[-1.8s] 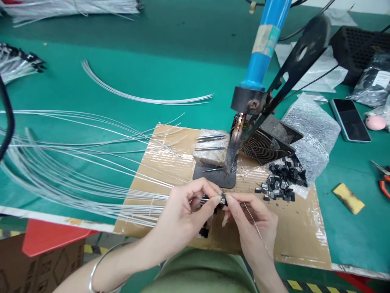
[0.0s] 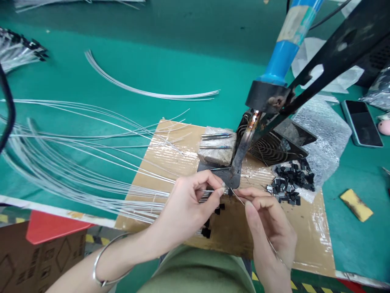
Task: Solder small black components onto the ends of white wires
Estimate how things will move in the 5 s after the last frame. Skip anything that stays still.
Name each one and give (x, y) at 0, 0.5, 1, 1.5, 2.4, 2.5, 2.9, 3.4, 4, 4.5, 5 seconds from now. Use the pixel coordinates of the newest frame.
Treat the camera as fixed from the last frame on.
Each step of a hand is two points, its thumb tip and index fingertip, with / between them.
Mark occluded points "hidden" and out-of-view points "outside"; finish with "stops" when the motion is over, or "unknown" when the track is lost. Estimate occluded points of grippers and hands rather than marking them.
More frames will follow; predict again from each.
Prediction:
thin silver solder wire: (259, 225) (257, 231) (259, 228) (259, 225) (258, 215) stops
pair of white wires: (118, 161) (119, 160) (120, 160) (121, 157) (123, 154) (122, 154) (122, 154) (121, 153) (118, 154) stops
small black component: (230, 192) (229, 189) (230, 187) (231, 184) (232, 179) stops
left hand: (222, 189)/(221, 196) (221, 185)/(221, 193) (222, 184)/(222, 193) (223, 183)/(224, 192) (223, 178)/(225, 184) (222, 177)/(226, 184) (222, 177)/(226, 184) (224, 177)/(226, 184) (223, 178)/(225, 184) (223, 178)/(227, 185) (225, 179)/(229, 185)
right hand: (250, 202)/(247, 214) (244, 204)/(242, 215) (245, 198)/(244, 212) (241, 197)/(243, 209) (244, 191)/(246, 205) (244, 191)/(245, 204) (245, 192)/(247, 205) (247, 192)/(247, 204) (244, 192)/(246, 203) (245, 189)/(248, 203) (243, 193)/(244, 204)

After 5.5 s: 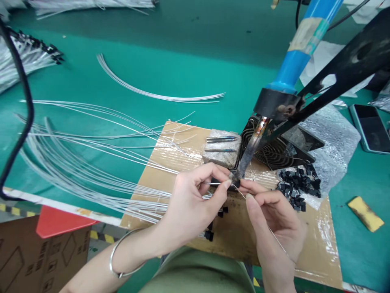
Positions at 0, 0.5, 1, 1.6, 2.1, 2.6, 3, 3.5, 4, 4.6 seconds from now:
thin silver solder wire: (264, 221) (263, 223) (261, 225) (259, 226) stops
right hand: (247, 197)/(249, 207) (245, 199)/(247, 208) (244, 199)/(245, 208) (242, 202)/(243, 208) (241, 202)/(243, 208) (240, 202)/(241, 206) stops

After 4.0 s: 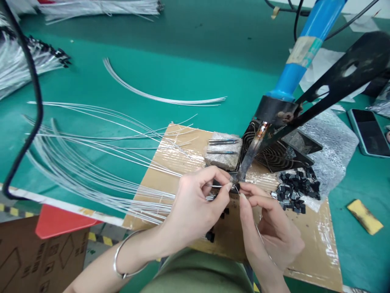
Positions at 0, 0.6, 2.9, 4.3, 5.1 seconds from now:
thin silver solder wire: (257, 227) (257, 227) (317, 216) (253, 247) (258, 256)
pair of white wires: (129, 157) (128, 157) (135, 175) hidden hidden
pair of white wires: hidden hidden (111, 121) (116, 173) (114, 172)
left hand: (227, 184)/(229, 192) (227, 185)/(228, 192) (158, 133)/(167, 136) unknown
right hand: (240, 203)/(242, 205) (239, 201)/(241, 204) (322, 210)/(306, 208) (216, 217)/(219, 233) (218, 225)/(225, 239)

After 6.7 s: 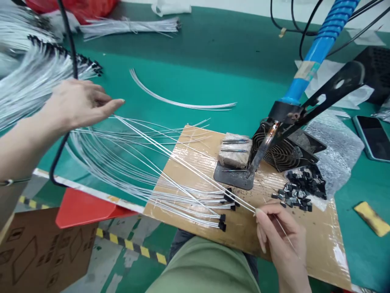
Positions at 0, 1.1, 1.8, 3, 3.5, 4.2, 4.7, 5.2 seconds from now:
thin silver solder wire: (285, 233) (299, 240) (299, 242) (277, 233) (272, 214) (277, 222) (275, 215) (272, 215)
pair of white wires: (157, 145) (155, 159) (156, 157) (163, 160) (163, 160) (161, 157) (161, 154) (163, 152)
small black component: hidden hidden (278, 196) (247, 203) (248, 200) (246, 189) (246, 186) (247, 181)
left hand: (96, 88)/(99, 103) (234, 199)/(228, 210) (234, 196)/(231, 208) (242, 200)/(239, 209) (243, 196)/(239, 204) (241, 187)/(237, 193) (241, 183)/(238, 190) (242, 179)/(239, 185)
right hand: (257, 207)/(256, 221) (275, 193)/(277, 194) (277, 196)/(280, 198) (248, 202)/(244, 192) (276, 205)/(263, 187) (286, 203)/(281, 219) (270, 199)/(269, 207) (256, 193)/(259, 201)

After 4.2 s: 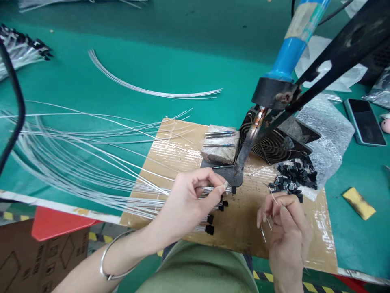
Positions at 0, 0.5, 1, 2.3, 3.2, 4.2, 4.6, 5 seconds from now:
thin silver solder wire: (268, 221) (265, 217) (261, 219) (265, 215) (264, 214) (262, 213) stops
pair of white wires: (121, 162) (121, 159) (122, 156) (123, 152) (120, 152) stops
small black component: (233, 190) (233, 186) (234, 181) (236, 176) stops
left hand: (227, 187)/(223, 195) (227, 183)/(224, 191) (228, 179)/(226, 186) (227, 175)/(228, 181) stops
right hand: (277, 200)/(272, 217) (260, 199)/(259, 208) (245, 194)/(247, 204) (248, 189)/(251, 201) (247, 189)/(250, 199) stops

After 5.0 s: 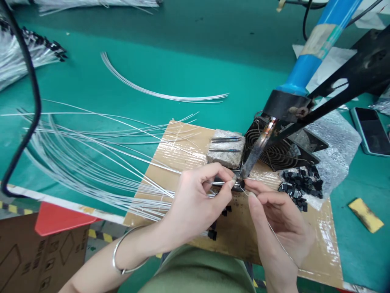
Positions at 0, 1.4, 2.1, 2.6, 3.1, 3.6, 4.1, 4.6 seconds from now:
right hand: (250, 196)/(252, 205) (248, 197)/(250, 204) (246, 197)/(248, 203) (245, 196)/(246, 201) (246, 196)/(247, 201) (246, 196)/(247, 200) stops

